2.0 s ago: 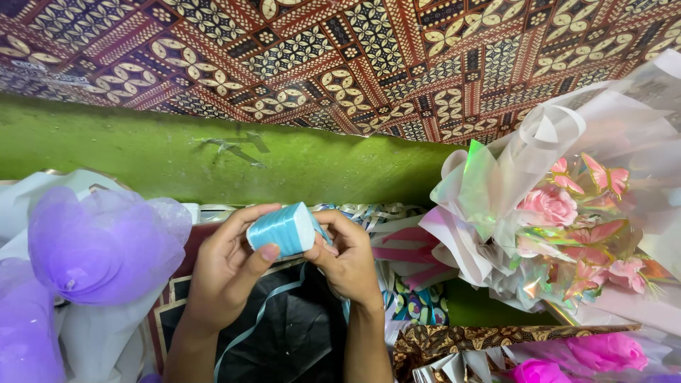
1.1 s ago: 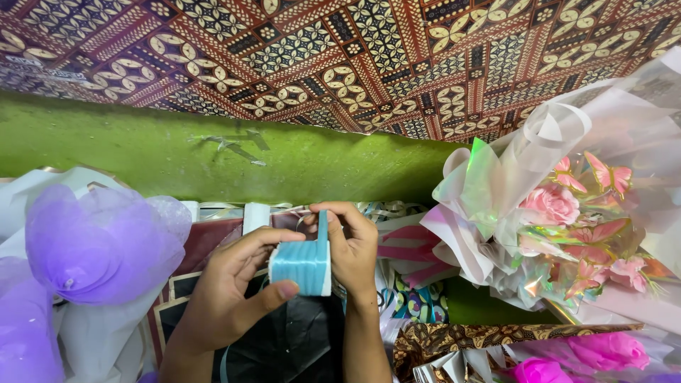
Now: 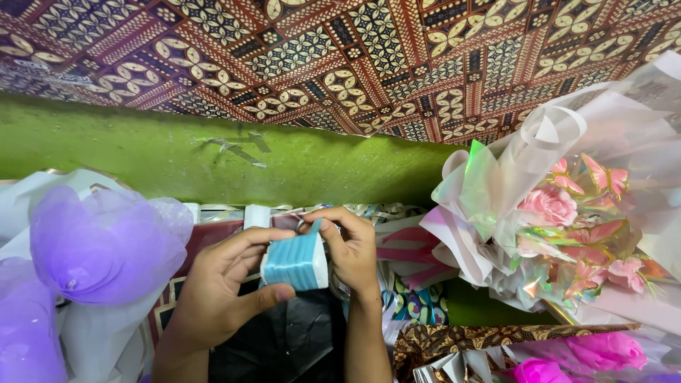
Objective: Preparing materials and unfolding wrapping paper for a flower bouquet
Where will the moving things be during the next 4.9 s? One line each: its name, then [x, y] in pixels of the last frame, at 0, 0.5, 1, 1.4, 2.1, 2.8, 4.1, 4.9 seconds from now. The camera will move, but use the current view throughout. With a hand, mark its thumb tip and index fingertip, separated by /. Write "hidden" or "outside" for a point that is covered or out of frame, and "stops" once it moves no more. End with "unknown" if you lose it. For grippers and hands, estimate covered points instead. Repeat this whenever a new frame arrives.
white foam block wrapped in blue ribbon: [295, 263] [271, 240] [264, 220] [248, 219] [274, 217] [292, 215] [301, 223] [267, 209]
left hand: [292, 290]/[290, 237] [268, 270]/[258, 214] [263, 246]/[246, 201] [230, 238]/[238, 201] [279, 239]/[253, 202] [275, 225]/[293, 221] [308, 264]/[285, 226] [266, 225]/[254, 195]
right hand: [320, 219]/[306, 218] [312, 234]/[307, 238] [305, 242]/[291, 248] [307, 242]/[292, 249] [310, 237]/[297, 241] [313, 233]/[302, 239] [327, 222]/[307, 230] [306, 226]/[295, 241]

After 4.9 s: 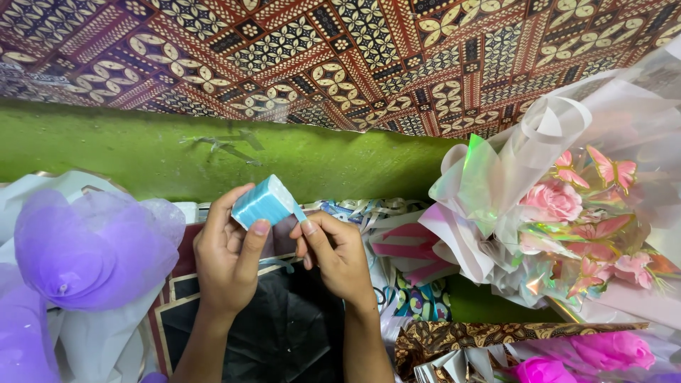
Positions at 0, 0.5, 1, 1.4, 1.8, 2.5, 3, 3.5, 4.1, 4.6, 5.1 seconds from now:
white foam block wrapped in blue ribbon: [264, 205] [272, 205] [281, 206] [301, 212] [282, 219] [269, 228] [272, 218] [273, 208] [284, 203] [287, 206] [266, 205]
left hand: [263, 222]/[250, 191] [280, 223]/[256, 188] [266, 217]/[282, 207] [278, 229]/[313, 231] [279, 228]/[278, 202] [244, 224]/[274, 211] [268, 230]/[266, 203] [285, 225]/[263, 194] [280, 220]/[292, 231] [286, 232]/[260, 204] [258, 218]/[249, 185]
right hand: [304, 223]/[293, 238] [310, 218]/[294, 233] [314, 214]/[291, 229] [320, 212]/[309, 228] [287, 232]/[293, 218] [304, 232]/[299, 249] [303, 230]/[297, 246] [300, 225]/[293, 236] [310, 227]/[287, 227] [304, 220]/[307, 242] [306, 220]/[295, 220]

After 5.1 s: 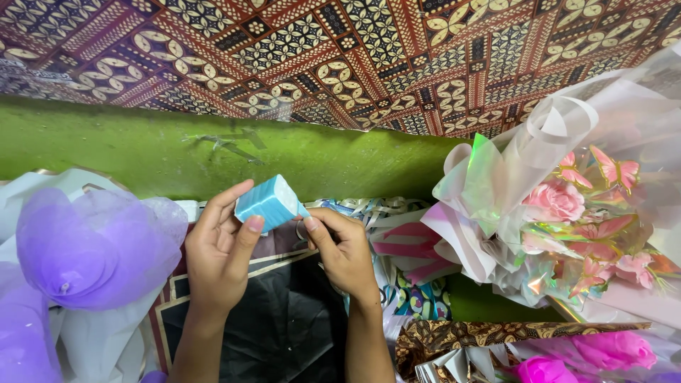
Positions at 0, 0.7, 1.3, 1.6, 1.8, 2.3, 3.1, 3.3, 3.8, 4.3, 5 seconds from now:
white foam block wrapped in blue ribbon: [267, 204] [275, 202] [293, 202] [300, 214] [288, 225] [277, 240] [255, 252] [257, 249] [251, 217] [266, 209] [279, 200]
left hand: [259, 218]/[249, 184] [281, 222]/[258, 192] [284, 217]/[302, 218] [284, 241]/[270, 206] [262, 217]/[277, 206] [259, 226]/[286, 221] [232, 231]/[269, 232] [235, 228]/[276, 231] [221, 208]/[256, 205] [261, 216]/[254, 194] [276, 214]/[289, 222]
right hand: [307, 219]/[296, 220] [306, 217]/[290, 215] [322, 207]/[294, 213] [324, 213]/[301, 210] [303, 228]/[284, 210] [312, 218]/[300, 218] [312, 228]/[305, 225] [319, 221]/[308, 227] [307, 229]/[303, 234] [303, 223]/[293, 229] [301, 217]/[294, 225]

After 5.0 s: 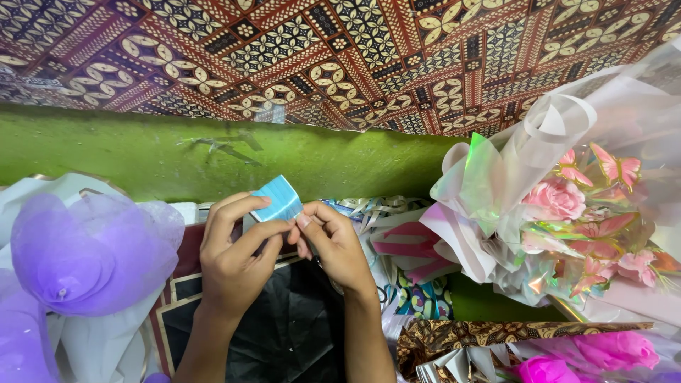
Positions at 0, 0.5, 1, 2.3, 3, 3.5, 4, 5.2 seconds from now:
white foam block wrapped in blue ribbon: [277, 201] [278, 203] [280, 211] [303, 236] [287, 225] [277, 229] [256, 229] [270, 234]
roll of white tape: [337, 281] [337, 281] [337, 281] [337, 281] [337, 281] [337, 281] [337, 281] [300, 326]
left hand: [274, 216]/[287, 223] [275, 217]/[285, 236] [265, 230]/[274, 249] [287, 250]/[278, 274] [288, 245]/[267, 208] [287, 248]/[274, 209] [273, 246]/[263, 211] [283, 253]/[275, 205]
right hand: [299, 218]/[292, 226] [319, 208]/[291, 223] [292, 226]/[311, 217] [315, 222]/[323, 225] [297, 221]/[296, 209] [286, 224]/[288, 204] [357, 205]/[345, 198] [328, 364]/[327, 348]

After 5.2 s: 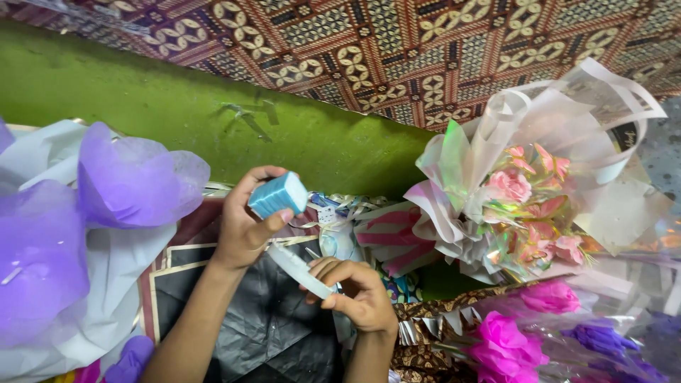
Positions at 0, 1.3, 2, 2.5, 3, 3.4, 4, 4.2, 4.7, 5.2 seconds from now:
white foam block wrapped in blue ribbon: [278, 197] [264, 190] [262, 193] [255, 188] [246, 184] [241, 182] [278, 196] [279, 195] [273, 188] [269, 186]
roll of white tape: [300, 271] [284, 240] [278, 244] [271, 239] [263, 236] [261, 232] [275, 242] [285, 241] [272, 247] [277, 242]
left hand: [289, 212]/[284, 175] [266, 202]/[270, 165] [278, 209]/[268, 171] [269, 203]/[258, 165] [259, 197]/[247, 162] [248, 193]/[244, 161] [284, 201]/[290, 176] [286, 200]/[292, 174] [277, 195]/[278, 173] [284, 192]/[275, 168]
right hand: [323, 301]/[322, 292] [327, 250]/[308, 259] [298, 253]/[292, 270] [295, 253]/[286, 266] [289, 250]/[274, 263] [288, 250]/[269, 232] [297, 270]/[293, 266] [310, 254]/[304, 254] [315, 313]/[311, 308] [310, 260]/[310, 264]

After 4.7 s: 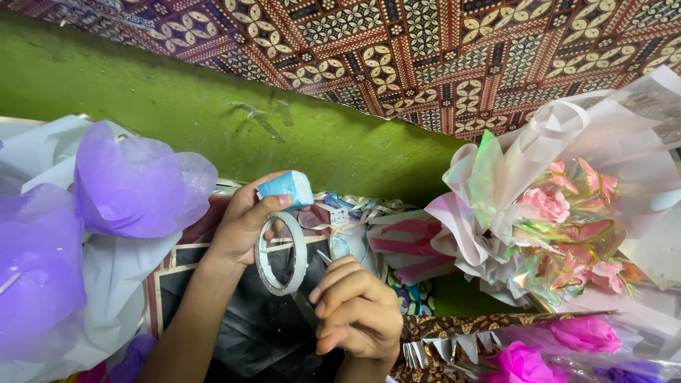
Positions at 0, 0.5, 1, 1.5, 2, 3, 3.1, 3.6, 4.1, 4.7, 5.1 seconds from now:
white foam block wrapped in blue ribbon: [284, 190] [279, 189] [301, 208] [304, 217] [307, 223] [297, 229] [294, 228] [290, 231] [296, 239] [302, 242] [297, 236]
roll of white tape: [281, 253] [285, 250] [313, 247] [319, 253] [330, 258] [308, 260] [308, 259] [317, 283] [296, 278] [297, 292] [300, 278]
black-handled scissors: [368, 300] [368, 300] [368, 300] [368, 300] [368, 300] [368, 300] [368, 300] hidden hidden [347, 292] [348, 297]
left hand: [287, 199]/[290, 174] [295, 197]/[287, 170] [312, 224]/[311, 186] [321, 236]/[317, 195] [319, 243]/[319, 200] [306, 254]/[310, 203] [303, 255]/[305, 204] [299, 259]/[300, 206] [304, 270]/[309, 217] [309, 269]/[318, 221] [303, 262]/[312, 214]
right hand: [323, 344]/[319, 332] [319, 280]/[319, 282] [324, 239]/[325, 238] [331, 235]/[332, 235] [333, 234]/[335, 236] [335, 249]/[329, 221] [324, 264]/[326, 234] [310, 250]/[308, 250] [321, 255]/[314, 243] [358, 299]/[361, 282] [348, 314]/[357, 303]

